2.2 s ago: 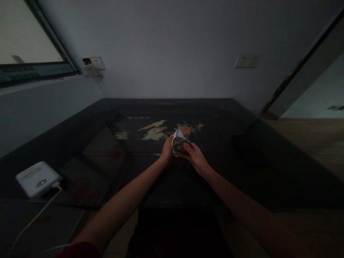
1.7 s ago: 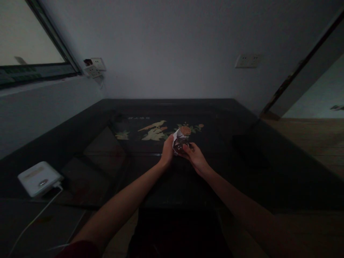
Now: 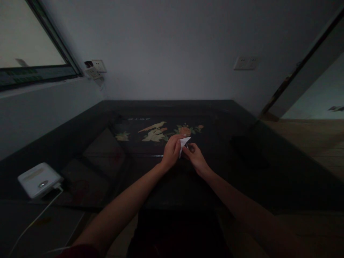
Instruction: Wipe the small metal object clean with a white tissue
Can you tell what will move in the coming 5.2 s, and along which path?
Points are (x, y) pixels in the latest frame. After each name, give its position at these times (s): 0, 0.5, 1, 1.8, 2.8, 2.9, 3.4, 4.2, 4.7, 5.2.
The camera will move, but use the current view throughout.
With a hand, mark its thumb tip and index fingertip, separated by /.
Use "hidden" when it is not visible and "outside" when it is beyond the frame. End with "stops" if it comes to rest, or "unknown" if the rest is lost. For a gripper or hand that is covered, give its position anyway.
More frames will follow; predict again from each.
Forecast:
white tissue: (183, 143) (178, 138) (177, 138) (178, 138) (182, 143) (182, 143) (179, 137) (183, 142) (178, 139) (183, 143)
small shiny metal object: (187, 147) (182, 146) (181, 146) (180, 146) (186, 148) (186, 148) (182, 146) (187, 146) (182, 146) (187, 147)
left hand: (181, 141)/(186, 138) (175, 137)/(178, 140) (175, 136)/(179, 139) (175, 137)/(179, 140) (178, 139)/(184, 138) (179, 140)/(185, 138) (175, 136)/(180, 137) (183, 141)/(186, 139) (175, 137)/(179, 137) (181, 141)/(185, 139)

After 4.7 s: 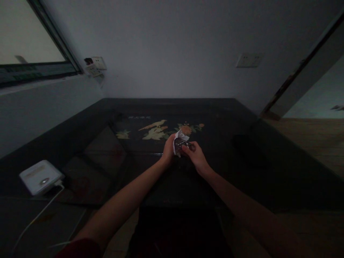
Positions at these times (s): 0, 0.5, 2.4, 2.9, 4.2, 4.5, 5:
left hand: (175, 135)/(179, 135) (182, 140)/(186, 137) (174, 135)/(180, 137) (179, 137)/(184, 137) stops

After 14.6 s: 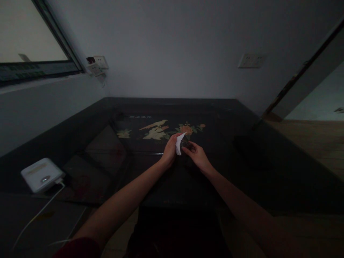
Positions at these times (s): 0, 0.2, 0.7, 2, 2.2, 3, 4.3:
left hand: (177, 137)/(182, 135) (179, 136)/(182, 135) (171, 132)/(176, 132) (171, 132)/(179, 132) (171, 132)/(179, 132) (175, 133)/(181, 134) (176, 134)/(181, 137)
right hand: (182, 148)/(184, 142) (183, 147)/(185, 141) (187, 143)/(184, 143) (184, 145)/(184, 141) (186, 144)/(185, 141) (182, 147)/(184, 141) (182, 148)/(184, 143)

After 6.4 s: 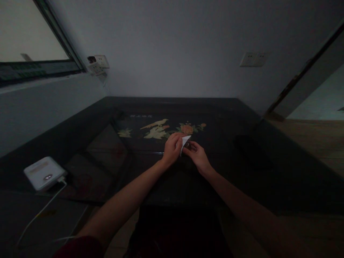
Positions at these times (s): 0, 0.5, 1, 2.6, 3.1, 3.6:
white tissue: (184, 141) (177, 141) (176, 140) (184, 140) (177, 143) (176, 140)
left hand: (182, 137)/(187, 138) (175, 135)/(182, 135) (175, 133)/(183, 134) (182, 138)/(187, 136) (177, 135)/(184, 135) (176, 133)/(182, 134)

